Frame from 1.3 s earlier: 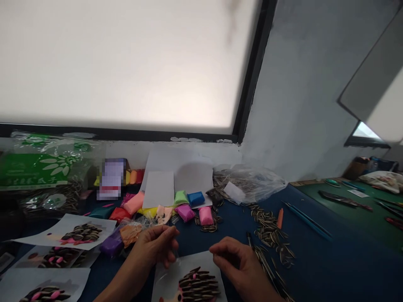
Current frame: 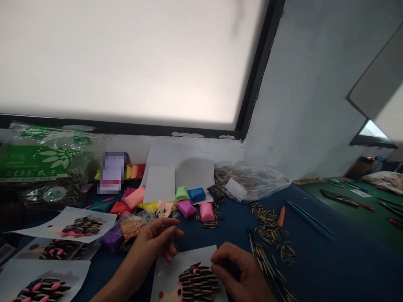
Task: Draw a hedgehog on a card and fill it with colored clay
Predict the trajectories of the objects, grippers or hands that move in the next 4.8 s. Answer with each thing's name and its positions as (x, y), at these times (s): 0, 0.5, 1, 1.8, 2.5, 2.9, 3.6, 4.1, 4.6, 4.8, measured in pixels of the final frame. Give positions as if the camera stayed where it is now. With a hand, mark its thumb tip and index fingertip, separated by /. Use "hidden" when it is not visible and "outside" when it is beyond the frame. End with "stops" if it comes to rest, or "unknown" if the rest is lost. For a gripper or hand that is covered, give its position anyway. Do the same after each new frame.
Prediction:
right hand: (213, 263)/(211, 270) (211, 266)/(205, 272) (212, 268)/(207, 274) (213, 268)/(208, 275) (213, 268)/(209, 271) (214, 272)/(208, 277) (214, 271)/(209, 273) (213, 271)/(206, 277) (217, 273)/(207, 277) (218, 273)/(208, 277)

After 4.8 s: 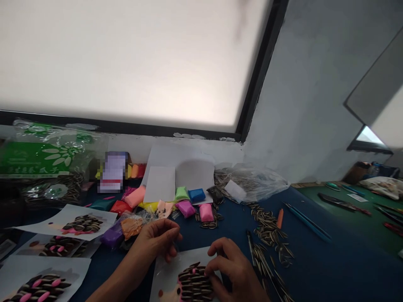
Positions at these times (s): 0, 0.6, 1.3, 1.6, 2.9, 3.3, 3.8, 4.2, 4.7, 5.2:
left hand: (184, 227)/(178, 230) (183, 226)/(178, 230) (183, 225)/(178, 231) (184, 224)/(178, 230) (184, 226)/(180, 225) (199, 231)/(192, 256) (219, 251)/(219, 283) (218, 252)/(209, 301) (164, 229)/(174, 222) (158, 235)/(173, 227)
right hand: (217, 272)/(207, 276) (216, 270)/(207, 272) (222, 267)/(210, 267) (231, 272)/(217, 273) (227, 270)/(206, 263) (215, 261)/(210, 259) (211, 272)/(216, 267) (212, 271)/(202, 267) (205, 275)/(202, 282) (204, 279)/(201, 282)

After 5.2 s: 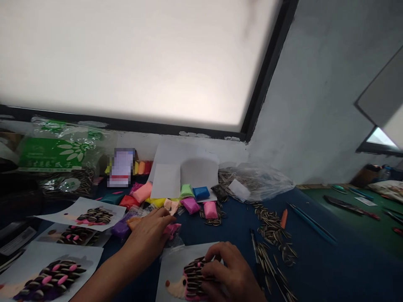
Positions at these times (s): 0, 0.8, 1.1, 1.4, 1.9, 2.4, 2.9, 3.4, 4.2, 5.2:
clear plastic bag of pink clay: (173, 232) (173, 233) (176, 229) (204, 240) (220, 251) (244, 301) outside outside outside outside
left hand: (163, 230)/(177, 222) (166, 224)/(172, 230) (177, 221)/(173, 227) (204, 230)/(194, 238) (210, 226)/(201, 242) (213, 243)/(200, 246) (210, 258)/(202, 255) (216, 264)/(203, 278) (219, 288)/(205, 263) (224, 280)/(209, 288)
right hand: (208, 273)/(206, 276) (225, 273)/(211, 280) (219, 258)/(209, 260) (219, 247)/(214, 257) (227, 243)/(216, 257) (213, 271)/(214, 250) (223, 254)/(221, 268) (221, 265)/(212, 279) (217, 268)/(213, 279) (217, 269)/(220, 280)

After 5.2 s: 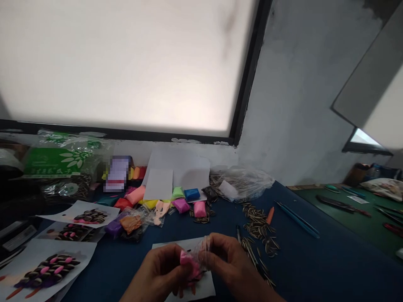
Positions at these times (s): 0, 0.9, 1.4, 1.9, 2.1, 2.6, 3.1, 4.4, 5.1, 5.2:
clear plastic bag of pink clay: (193, 259) (193, 260) (191, 261) (193, 257) (191, 257) (188, 255) (186, 261) (146, 230) stops
left hand: (199, 256)/(190, 271) (196, 257)/(186, 259) (195, 255)/(186, 264) (197, 254)/(192, 258) (197, 255)/(189, 261) (198, 256)/(194, 255) (202, 257)/(188, 257) (208, 261)/(210, 243) (200, 233)/(188, 243) (204, 242)/(196, 241)
right hand: (196, 251)/(200, 262) (203, 263)/(200, 279) (189, 268)/(188, 279) (194, 262)/(200, 277) (194, 263)/(202, 278) (196, 255)/(197, 271) (198, 264)/(195, 277) (197, 251)/(202, 257) (201, 240)/(198, 243) (200, 240)/(198, 244)

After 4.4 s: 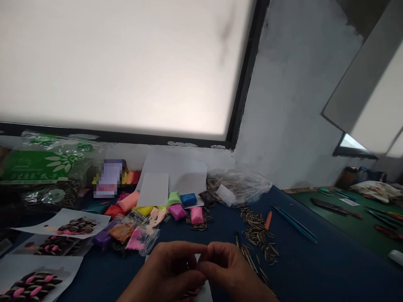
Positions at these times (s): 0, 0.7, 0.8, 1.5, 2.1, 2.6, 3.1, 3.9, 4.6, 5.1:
small pink clay ball: hidden (197, 250) hidden hidden hidden (202, 260) (200, 260) hidden hidden hidden
left hand: (206, 273)/(208, 253) (198, 243)/(185, 253) (202, 253)/(193, 251) (202, 244)/(198, 259) (205, 246)/(207, 271) (199, 241)/(208, 263) (207, 260)/(208, 271) (209, 266)/(200, 282) (178, 224)/(178, 221) (163, 212)/(156, 219)
right hand: (195, 263)/(200, 269) (199, 250)/(196, 253) (198, 250)/(195, 255) (199, 250)/(199, 255) (194, 265)/(195, 242) (197, 263)/(199, 235) (199, 262)/(196, 263) (204, 269)/(197, 274) (208, 264)/(206, 270) (197, 250)/(205, 263)

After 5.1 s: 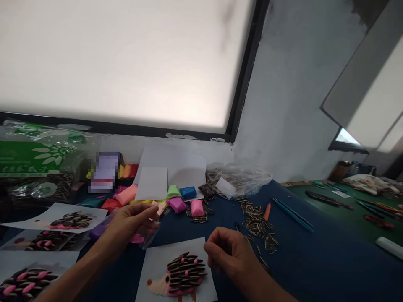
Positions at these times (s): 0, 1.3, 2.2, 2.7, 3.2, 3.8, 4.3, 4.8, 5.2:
small pink clay ball: hidden (202, 258) hidden hidden hidden hidden (200, 271) stops
left hand: (164, 205)/(156, 212) (153, 218)/(162, 213) (156, 215)/(161, 213) (156, 216)/(161, 214) (156, 215)/(161, 214) (158, 216)/(161, 218) stops
right hand: (201, 241)/(208, 254) (200, 260)/(198, 265) (204, 263)/(204, 268) (205, 261)/(201, 266) (205, 266)/(199, 270) (201, 266)/(195, 270) (203, 261)/(198, 266) (206, 270)/(203, 273) (206, 270)/(204, 277)

